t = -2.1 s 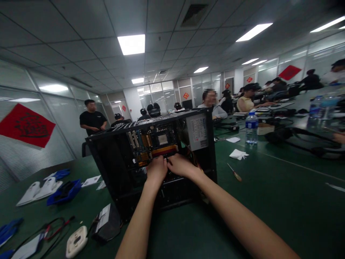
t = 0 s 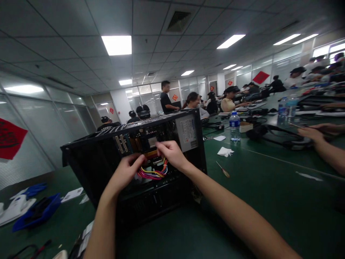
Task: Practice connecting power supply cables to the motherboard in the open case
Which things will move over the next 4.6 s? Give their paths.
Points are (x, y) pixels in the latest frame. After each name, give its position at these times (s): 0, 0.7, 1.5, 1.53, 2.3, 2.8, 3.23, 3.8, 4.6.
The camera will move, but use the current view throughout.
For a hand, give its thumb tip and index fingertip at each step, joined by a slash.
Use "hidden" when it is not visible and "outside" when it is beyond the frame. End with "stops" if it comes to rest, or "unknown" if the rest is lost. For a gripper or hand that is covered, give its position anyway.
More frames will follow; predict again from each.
black motherboard power connector with multicolored wires: (150, 171) (146, 164) (155, 148) (154, 148) (156, 144) (157, 143) (158, 144) stops
left hand: (147, 157)/(148, 163) (149, 153)/(146, 165) (152, 159)/(149, 150) (152, 159)/(148, 149) (158, 151)/(154, 141) (156, 147)/(152, 139) (156, 148)/(152, 140) (156, 147)/(151, 138) (157, 145)/(154, 145)
right hand: (155, 143)/(159, 156) (138, 185)/(148, 171) (156, 150)/(163, 159) (155, 151)/(162, 160) (157, 146)/(160, 154) (155, 145)/(159, 153) (154, 148)/(155, 154) (155, 146)/(158, 154) (154, 151)/(158, 153)

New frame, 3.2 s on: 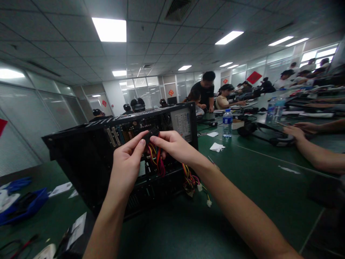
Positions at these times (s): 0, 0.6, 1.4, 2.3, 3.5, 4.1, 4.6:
black motherboard power connector with multicolored wires: (152, 137) (153, 135) (154, 135) (154, 137) (152, 154) (152, 160) (151, 161)
left hand: (149, 140)/(146, 133) (150, 140)/(145, 130) (151, 138)/(148, 138) (152, 147)/(154, 147) (149, 158)/(149, 168) (149, 163)/(150, 170) (149, 163)/(149, 170)
right hand: (147, 141)/(148, 148) (148, 138)/(151, 147) (147, 144)/(151, 146) (149, 138)/(153, 144) (153, 152)/(156, 154) (154, 155)/(159, 161) (153, 156)/(159, 162)

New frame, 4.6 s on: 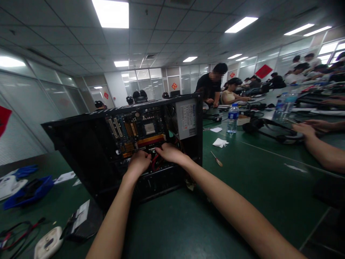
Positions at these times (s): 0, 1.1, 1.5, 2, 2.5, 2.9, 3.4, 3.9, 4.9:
left hand: (151, 155)/(151, 162) (150, 153)/(149, 157) (149, 153)/(148, 158) (151, 154)/(150, 160) (151, 153)/(150, 158) stops
right hand: (155, 148)/(160, 154) (154, 147)/(160, 153) (154, 147)/(160, 153) (155, 148)/(160, 154) (154, 148)/(160, 154) (153, 149)/(159, 154) (154, 149)/(154, 153) (154, 149)/(151, 152) (152, 151)/(151, 153)

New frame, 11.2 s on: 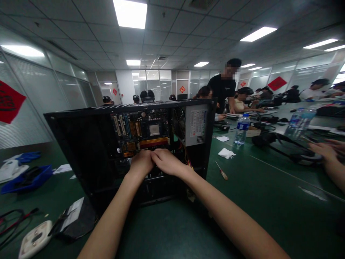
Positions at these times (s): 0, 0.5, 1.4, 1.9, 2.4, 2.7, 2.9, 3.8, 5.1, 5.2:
black motherboard power connector with multicolored wires: hidden hidden (159, 160) (148, 161) (135, 175) (128, 168) (131, 154) (161, 137) (181, 137) (180, 135)
left hand: (152, 158)/(153, 161) (154, 159)/(158, 160) (158, 154)/(158, 160) (148, 142)/(149, 145) (134, 181)/(140, 172) (137, 175)/(136, 179) (141, 164)/(137, 167) (159, 133)/(160, 151) (181, 151)/(183, 129) (177, 151)/(181, 126)
right hand: (152, 154)/(154, 163) (152, 156)/(153, 165) (171, 175)/(172, 173) (161, 134)/(165, 148) (163, 133)/(165, 152) (157, 139)/(162, 157) (144, 150)/(150, 162) (161, 119)/(163, 133) (204, 125)/(175, 123) (202, 124)/(174, 123)

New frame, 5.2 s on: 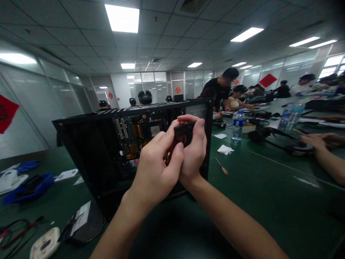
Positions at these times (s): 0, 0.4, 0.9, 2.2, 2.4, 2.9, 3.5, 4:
black motherboard power connector with multicolored wires: (184, 133) (178, 132) (177, 133) (172, 129) (175, 129) (177, 129) (154, 150) (157, 155)
left hand: (182, 147)/(184, 125) (174, 145)/(174, 122) (173, 145)/(172, 124) (163, 143)/(160, 140) (164, 143)/(164, 143) (169, 143)/(170, 146) (151, 152)/(150, 160) (155, 158)/(154, 164)
right hand: (204, 122)/(177, 122) (198, 122)/(174, 125) (195, 125)/(174, 129) (159, 125)/(161, 127) (159, 127)/(162, 128) (164, 121)/(167, 124) (153, 149)/(159, 151) (160, 154)/(161, 151)

